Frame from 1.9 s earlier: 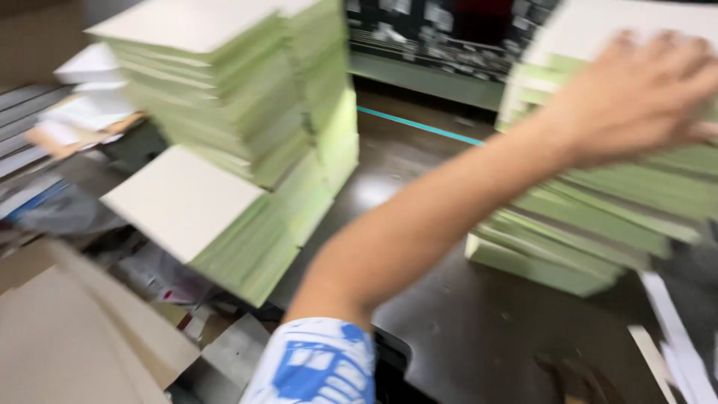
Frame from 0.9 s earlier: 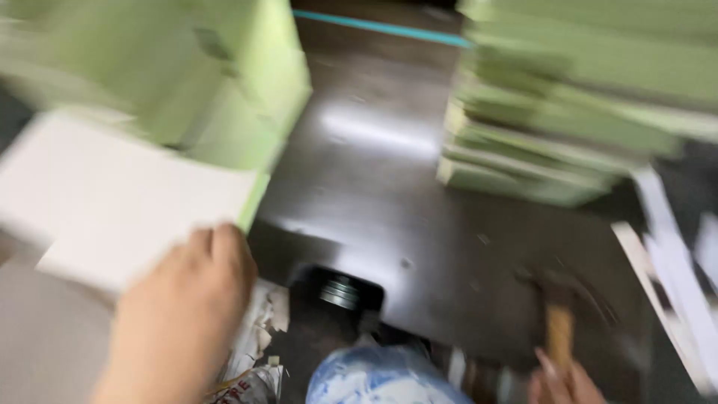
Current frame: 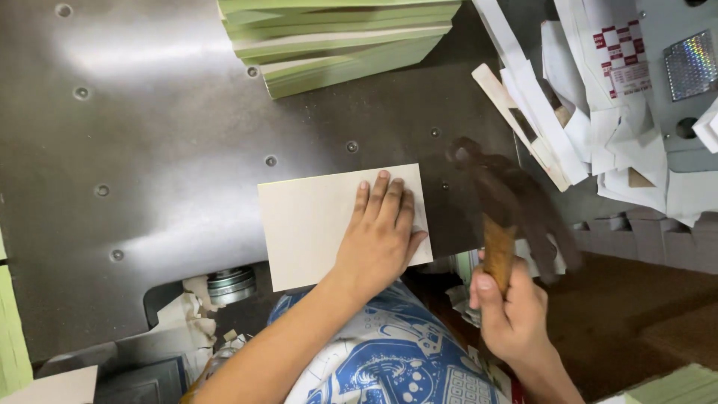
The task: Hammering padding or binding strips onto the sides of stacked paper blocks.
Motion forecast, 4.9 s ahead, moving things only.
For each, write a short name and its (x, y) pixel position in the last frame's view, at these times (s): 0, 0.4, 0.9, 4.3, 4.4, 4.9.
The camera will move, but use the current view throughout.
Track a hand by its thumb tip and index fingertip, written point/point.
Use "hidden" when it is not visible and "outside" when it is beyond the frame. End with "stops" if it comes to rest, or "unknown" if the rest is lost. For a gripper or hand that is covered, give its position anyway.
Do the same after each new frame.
claw hammer with wooden handle: (499, 233) (459, 229) (471, 246) (466, 222) (467, 223) (483, 240)
green paper pad with cream cover: (342, 226) (342, 221) (343, 208) hidden (21, 373) (336, 219)
left hand: (421, 236)/(406, 194) (418, 237)/(405, 193) (417, 233)/(403, 178) unknown
right hand: (481, 273)/(481, 257) (459, 265)/(467, 264) (469, 290)/(478, 292) (459, 276)/(465, 264) (461, 279)/(464, 267) (467, 284)/(472, 273)

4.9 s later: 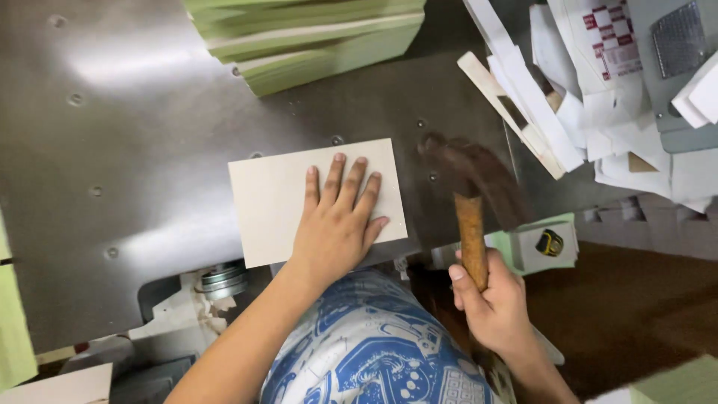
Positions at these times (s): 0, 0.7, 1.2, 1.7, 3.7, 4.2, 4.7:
claw hammer with wooden handle: (470, 222) (451, 200) (468, 245) (492, 246) hidden hidden hidden
green paper pad with cream cover: (316, 201) (323, 198) (327, 196) (320, 163) hidden hidden hidden
green paper pad with cream cover: hidden hidden hidden hidden hidden outside (128, 271)
left hand: (384, 218)/(375, 179) (393, 216)/(373, 166) (396, 217)/(376, 166) (394, 186)/(370, 130) unknown
right hand: (454, 266)/(460, 255) (437, 248)/(445, 248) (446, 290)/(453, 295) (463, 289)/(466, 288) unknown

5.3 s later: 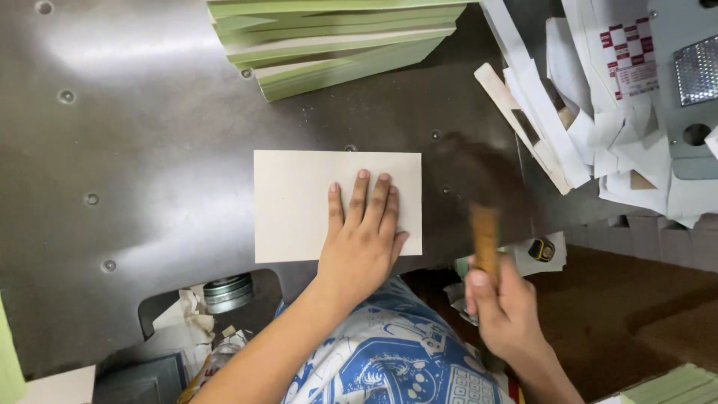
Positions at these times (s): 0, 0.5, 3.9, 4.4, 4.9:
claw hammer with wooden handle: (485, 227) (458, 232) hidden (476, 220) (497, 243)
green paper pad with cream cover: (338, 205) (324, 196) hidden hidden hidden
green paper pad with cream cover: hidden hidden outside (247, 254) (336, 204)
left hand: (404, 236)/(391, 189) (405, 221)/(385, 170) outside (318, 279)/(313, 259) (398, 242)/(389, 200)
right hand: (481, 271)/(474, 263) (465, 281)/(461, 281) unknown

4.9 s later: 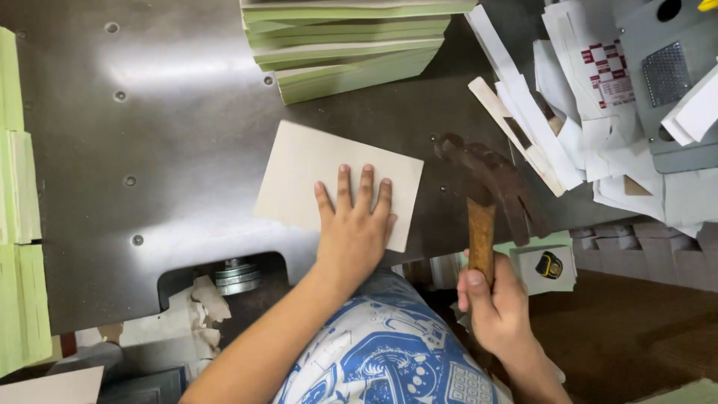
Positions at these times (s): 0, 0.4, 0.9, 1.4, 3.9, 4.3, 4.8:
claw hammer with wooden handle: (481, 222) (462, 216) (455, 225) (498, 240) (453, 173) (453, 209) (455, 215)
green paper pad with cream cover: hidden hidden hidden hidden outside outside (330, 213)
left hand: (392, 221)/(385, 183) (399, 227)/(387, 180) (402, 211)/(378, 161) (407, 213)/(375, 152) outside outside (385, 224)/(379, 199)
right hand: (470, 270)/(466, 259) (455, 256)/(456, 264) (454, 268)/(451, 278) (477, 286)/(469, 278) (447, 196)/(442, 188) (452, 247)/(443, 233) (450, 254)/(443, 241)

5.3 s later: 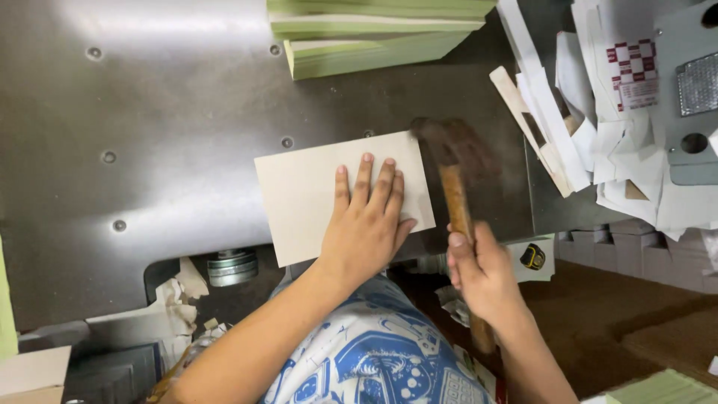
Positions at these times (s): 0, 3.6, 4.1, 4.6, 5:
claw hammer with wooden handle: (455, 200) hidden hidden hidden (498, 222)
green paper pad with cream cover: hidden outside outside (255, 232) (351, 163)
left hand: (409, 220)/(396, 174) outside outside (354, 276)/(335, 270) (409, 231)/(411, 194)

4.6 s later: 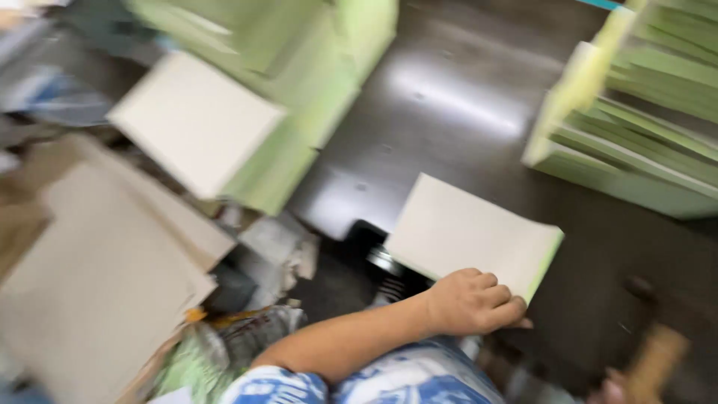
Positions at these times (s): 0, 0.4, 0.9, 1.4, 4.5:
claw hammer with wooden handle: hidden (688, 391) outside (669, 392) (632, 376)
green paper pad with cream cover: (473, 239) (562, 244) (556, 250) (554, 246) hidden
green paper pad with cream cover: (196, 121) hidden hidden hidden (311, 136)
left hand: (521, 320)/(509, 304) (578, 330)/(600, 302) (577, 319)/(599, 278) (585, 314)/(602, 270) (344, 206)/(344, 183)

